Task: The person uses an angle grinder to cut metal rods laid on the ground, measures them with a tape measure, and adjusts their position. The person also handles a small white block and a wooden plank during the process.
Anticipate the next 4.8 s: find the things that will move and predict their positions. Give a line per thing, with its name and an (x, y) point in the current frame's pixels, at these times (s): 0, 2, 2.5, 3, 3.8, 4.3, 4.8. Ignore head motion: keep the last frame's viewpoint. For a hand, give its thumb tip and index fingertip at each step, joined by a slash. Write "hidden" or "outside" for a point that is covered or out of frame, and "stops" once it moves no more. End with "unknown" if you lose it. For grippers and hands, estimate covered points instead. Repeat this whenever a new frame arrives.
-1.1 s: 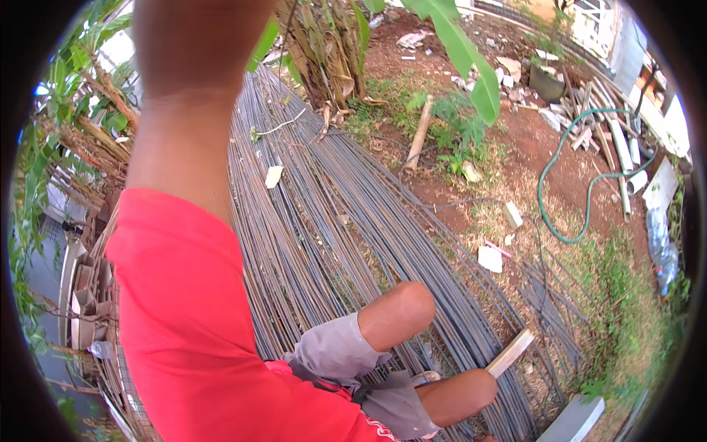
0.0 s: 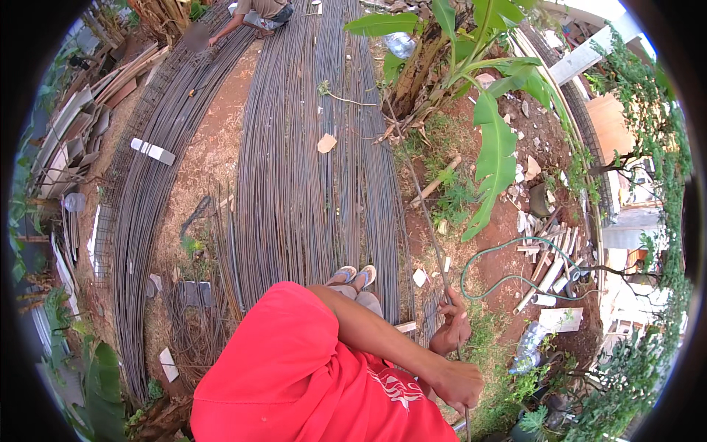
long thin steel rebar rod: (433, 245) outside outside outside outside outside outside
right hand: (468, 312)/(442, 307) outside outside outside outside outside outside

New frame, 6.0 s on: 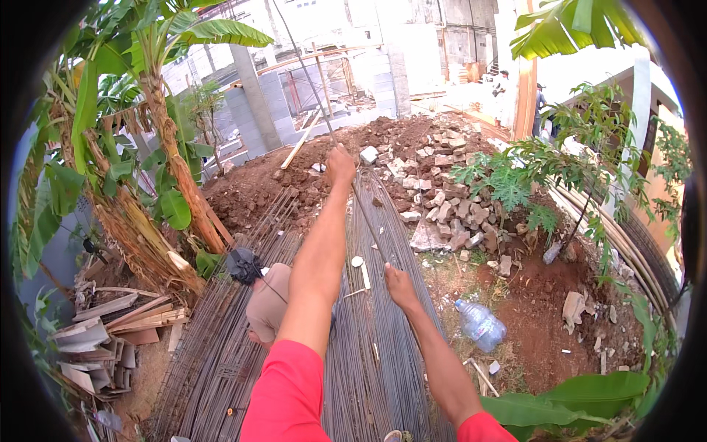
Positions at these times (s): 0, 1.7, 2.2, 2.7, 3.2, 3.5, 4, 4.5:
long thin steel rebar rod: (356, 197) (437, 227) (420, 228) (438, 313) stops
left hand: (341, 144)/(341, 152) (447, 152)/(440, 153) (444, 276)/(445, 281) (434, 263)/(436, 270) (423, 265)/(421, 272) (412, 280)/(413, 277) (411, 286)/(410, 281) (425, 279)/(424, 284)
right hand: (385, 263)/(388, 280) (452, 228)/(450, 242) (435, 226)/(433, 237) (442, 305)/(441, 313) (434, 312)/(428, 323) (431, 312)/(426, 323) (427, 314)/(423, 325) (433, 318)/(429, 327)

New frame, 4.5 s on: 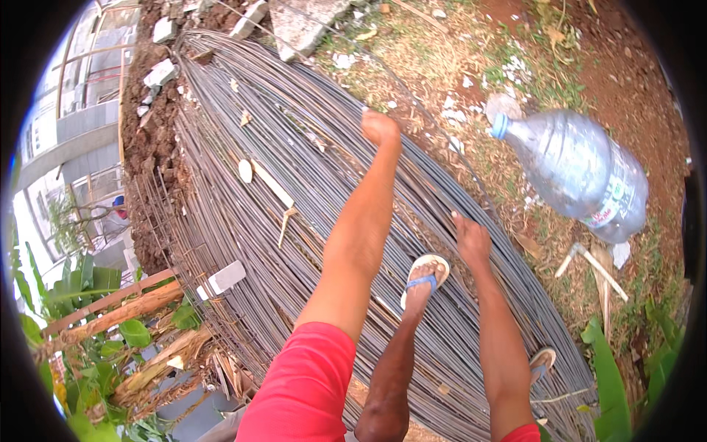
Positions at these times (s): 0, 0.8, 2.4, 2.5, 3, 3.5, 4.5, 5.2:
left hand: (353, 113)/(361, 119) (380, 77)/(373, 77) outside outside outside unknown
right hand: (448, 214)/(452, 227) (482, 230)/(505, 220) outside outside outside outside outside (490, 436)/(486, 438)

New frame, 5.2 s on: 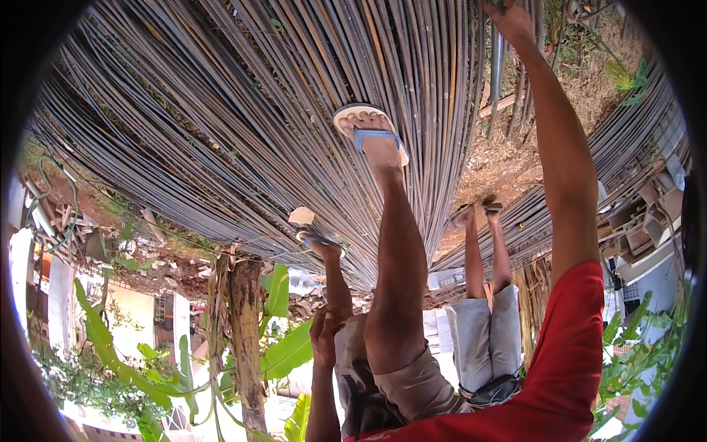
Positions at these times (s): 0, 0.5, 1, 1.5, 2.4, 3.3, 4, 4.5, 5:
grey metal rebar bending bar: (499, 22) (634, 98) outside outside (366, 386) (349, 349) (354, 325) (357, 316) (360, 312)
left hand: (327, 312)/(332, 306) (345, 358)/(349, 346) (350, 364)/(351, 356) (344, 359)/(346, 351) (413, 322)/(416, 316) (347, 339)/(348, 333) (326, 280)/(323, 277) (328, 266)/(323, 263) (322, 263)/(319, 263)
right hand: (488, 10)/outside (549, 38)/(550, 43) (487, 313)/(496, 314) (390, 365)/(391, 361) (391, 343)/(391, 348) (371, 308)/(373, 303) (378, 325)/(379, 327) (370, 327)/(371, 327) (370, 327)/(372, 326)

